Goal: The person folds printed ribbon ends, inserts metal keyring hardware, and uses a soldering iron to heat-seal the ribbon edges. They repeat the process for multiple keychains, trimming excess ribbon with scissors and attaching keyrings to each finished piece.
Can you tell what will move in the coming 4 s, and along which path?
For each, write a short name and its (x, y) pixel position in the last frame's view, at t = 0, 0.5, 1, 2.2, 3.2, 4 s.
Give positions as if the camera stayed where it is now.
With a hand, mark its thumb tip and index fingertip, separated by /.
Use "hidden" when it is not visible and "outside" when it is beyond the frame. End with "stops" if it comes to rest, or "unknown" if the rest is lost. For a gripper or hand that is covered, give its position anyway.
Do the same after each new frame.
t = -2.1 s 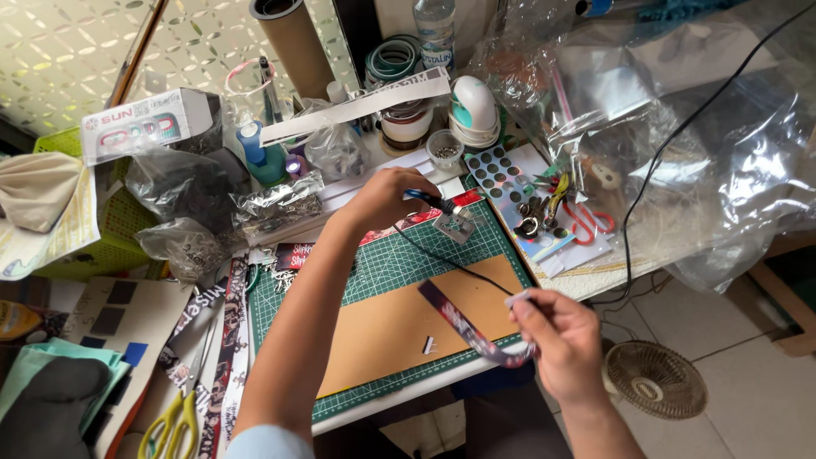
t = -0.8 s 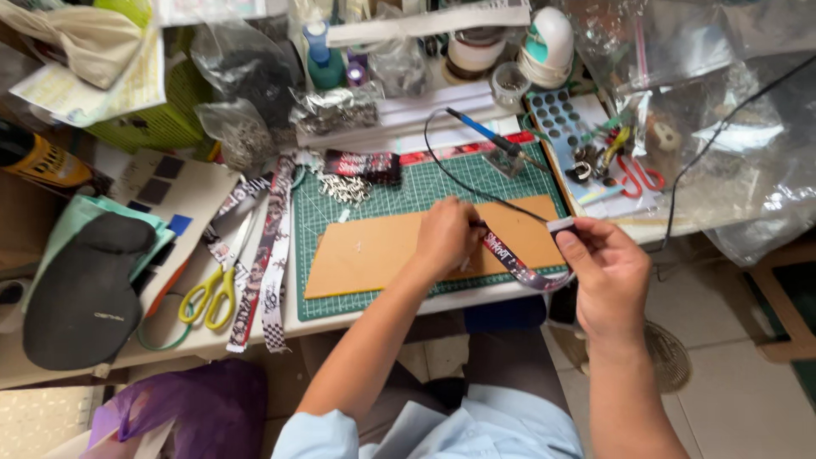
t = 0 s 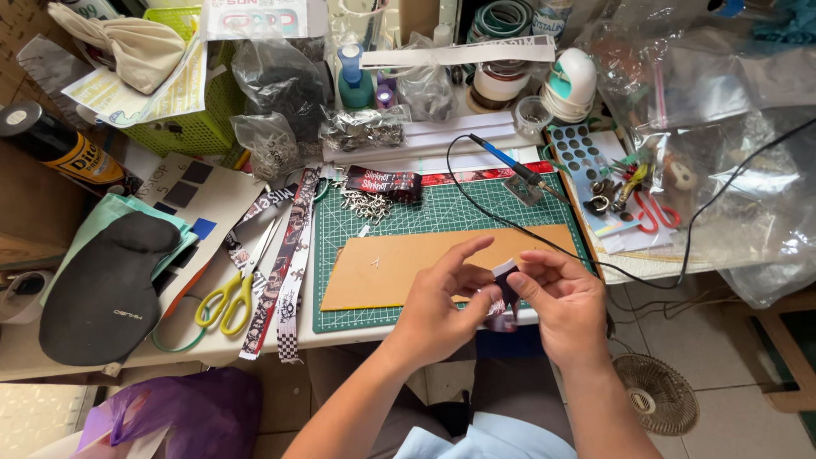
dark red and black printed ribbon: (502, 296) (486, 276) (507, 282) (472, 281) (497, 300) (499, 294)
silver metal swivel clasp: hidden hidden hidden hidden (446, 261) (473, 282)
left hand: (494, 294)/(490, 242) (473, 283)/(477, 260) (479, 284)/(481, 276) (378, 204)/(363, 202) (444, 267)/(451, 262) (473, 291)/(468, 280)
right hand: (518, 278)/(526, 256) (493, 286)/(494, 267) (499, 290)/(505, 266) (470, 260)/(468, 250) (499, 287)/(496, 274) (489, 284)/(493, 272)

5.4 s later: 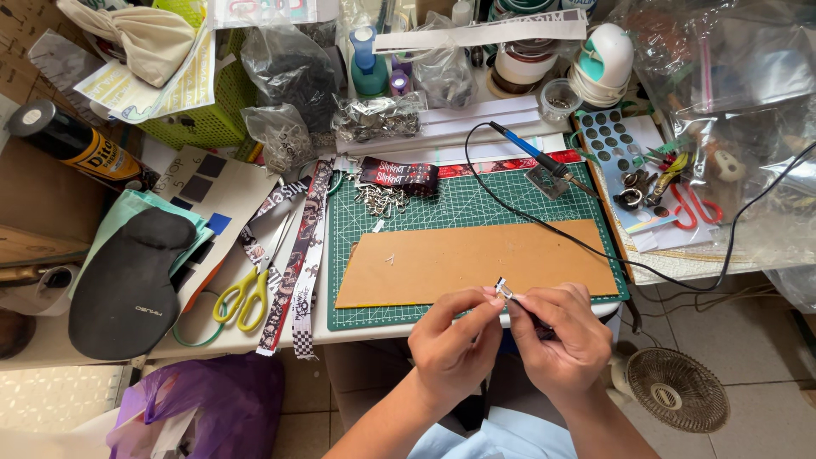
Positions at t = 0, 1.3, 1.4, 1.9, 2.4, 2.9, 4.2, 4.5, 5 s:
dark red and black printed ribbon: (535, 321) (562, 310) (561, 310) (559, 306) (515, 334) (521, 344) (492, 262) (495, 270) (489, 243)
silver metal swivel clasp: (502, 296) (502, 334) (503, 334) (507, 339) (503, 363) (504, 367) (498, 296) (497, 290) (507, 292)
left hand: (493, 305)/(497, 297) (491, 335)/(500, 330) (494, 334)/(503, 329) (482, 349)/(506, 334) (492, 351)/(497, 341) (488, 355)/(517, 342) (493, 290)/(496, 288) (488, 285)/(485, 280) (501, 297)/(497, 289)
right hand: (511, 305)/(522, 298) (529, 326)/(527, 328) (530, 325)/(528, 329) (522, 341)/(517, 334) (518, 342)/(523, 339) (521, 348)/(527, 344) (511, 295)/(520, 271) (494, 318)/(506, 279) (516, 300)/(508, 281)

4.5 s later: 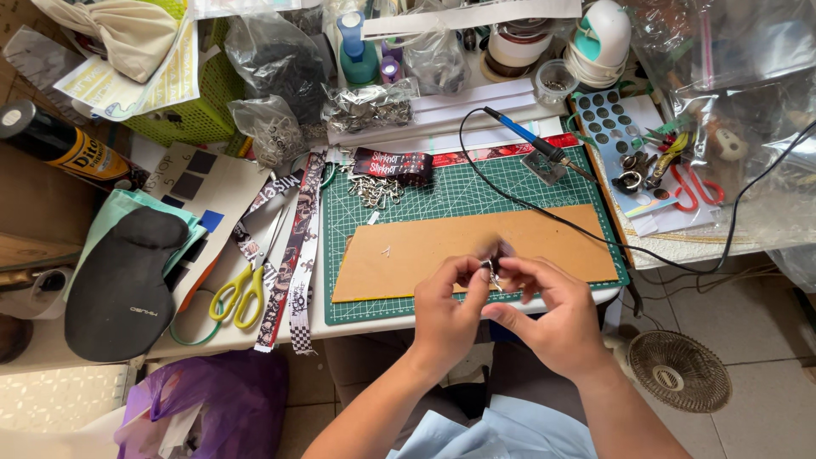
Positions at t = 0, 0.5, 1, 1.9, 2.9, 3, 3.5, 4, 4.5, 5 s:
dark red and black printed ribbon: (491, 258) (484, 231) (504, 244) (493, 296) (534, 268) (511, 265) (493, 276) (498, 279) (487, 292) (479, 279)
silver metal swivel clasp: (493, 278) (503, 280) (507, 280) (534, 294) (529, 291) (529, 293) (528, 291) (526, 289) (531, 294) (518, 280)
left hand: (484, 273)/(481, 269) (497, 285)/(493, 277) (500, 286)/(499, 282) (500, 313)/(512, 281) (512, 303)/(518, 288) (511, 307)/(515, 291) (511, 317)/(525, 280) (517, 312)/(516, 285) (506, 314)/(515, 282) (488, 284)/(490, 260)
right hand: (491, 306)/(502, 266) (513, 288)/(504, 269) (515, 293)/(511, 275) (524, 294)/(518, 284) (532, 297)/(533, 282) (530, 301)/(532, 284) (529, 296)/(525, 279) (527, 298)/(521, 284) (520, 298)/(513, 283) (519, 287)/(513, 277)

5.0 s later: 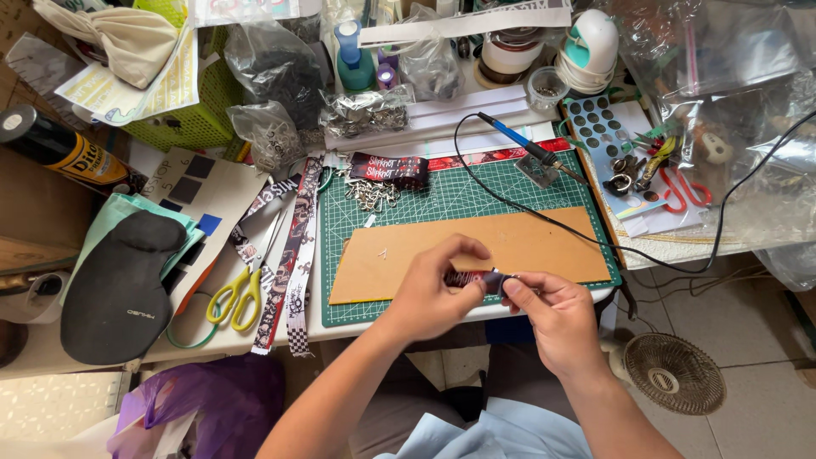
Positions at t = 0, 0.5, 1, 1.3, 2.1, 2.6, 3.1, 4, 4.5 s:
dark red and black printed ribbon: (474, 279) (496, 267) (500, 265) (481, 289) (455, 262) (438, 224) (435, 227) (413, 273) (415, 269)
silver metal swivel clasp: (513, 279) (521, 282) (519, 287) (522, 288) (488, 266) (476, 249) (468, 253) (465, 260) (471, 260)
left hand: (483, 283)/(486, 259) (507, 305)/(492, 292) (502, 295)/(494, 288) (496, 314)/(503, 277) (468, 267)/(467, 238) (456, 266)/(468, 255) (452, 278)/(454, 269) (463, 270)/(460, 257) (459, 276)/(457, 268)
right hand: (514, 287)/(508, 277) (522, 292)/(520, 278) (513, 292)/(509, 278) (510, 291)/(502, 282) (494, 278)/(481, 251) (487, 266)/(479, 247) (477, 275)/(471, 264) (477, 273)/(469, 264) (487, 275)/(473, 262)

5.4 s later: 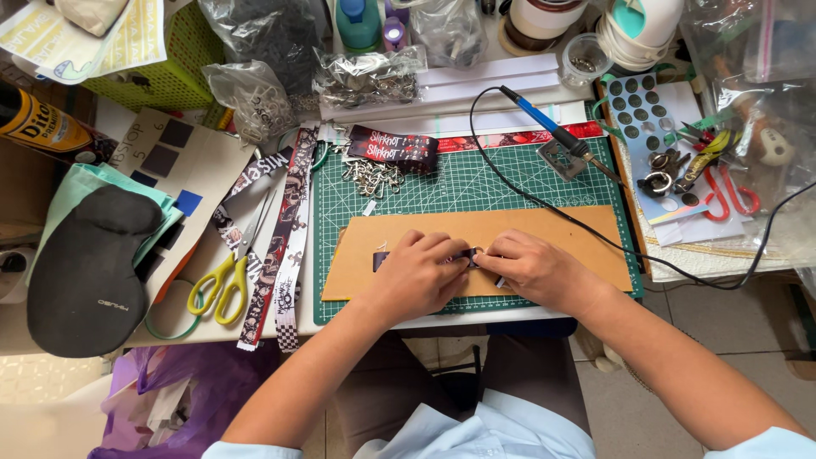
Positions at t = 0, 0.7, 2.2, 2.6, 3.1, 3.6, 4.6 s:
blue soldering iron: (558, 131) (558, 131) (558, 131) (558, 131) (558, 131) (558, 131) (431, 133)
left hand: (461, 278)/(461, 267) (469, 267)/(465, 265) (469, 269)/(469, 260) (469, 269)/(464, 264) (464, 274)/(464, 259) (501, 178)/(489, 179) (400, 120)/(416, 124)

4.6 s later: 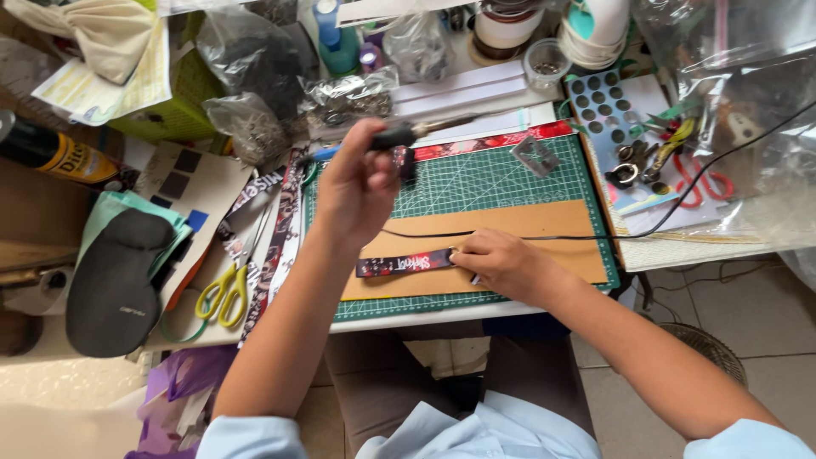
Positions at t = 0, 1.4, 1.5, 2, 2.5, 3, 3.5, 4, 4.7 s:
blue soldering iron: (389, 139) (389, 239) (389, 238) (392, 240) (395, 241) (426, 231) (436, 227) (441, 227) (434, 211)
dark red and black printed ribbon: (405, 264) (423, 265) (424, 265) (424, 264) (428, 264) (430, 255) hidden hidden (428, 262)
left hand: (361, 130)/(378, 132) (408, 250)/(406, 241) (410, 250)/(406, 240) (411, 250)/(408, 243) (417, 255)/(411, 245) (446, 255)/(432, 246) (445, 253)/(421, 249) (446, 254)/(421, 250) (447, 239)/(428, 232)

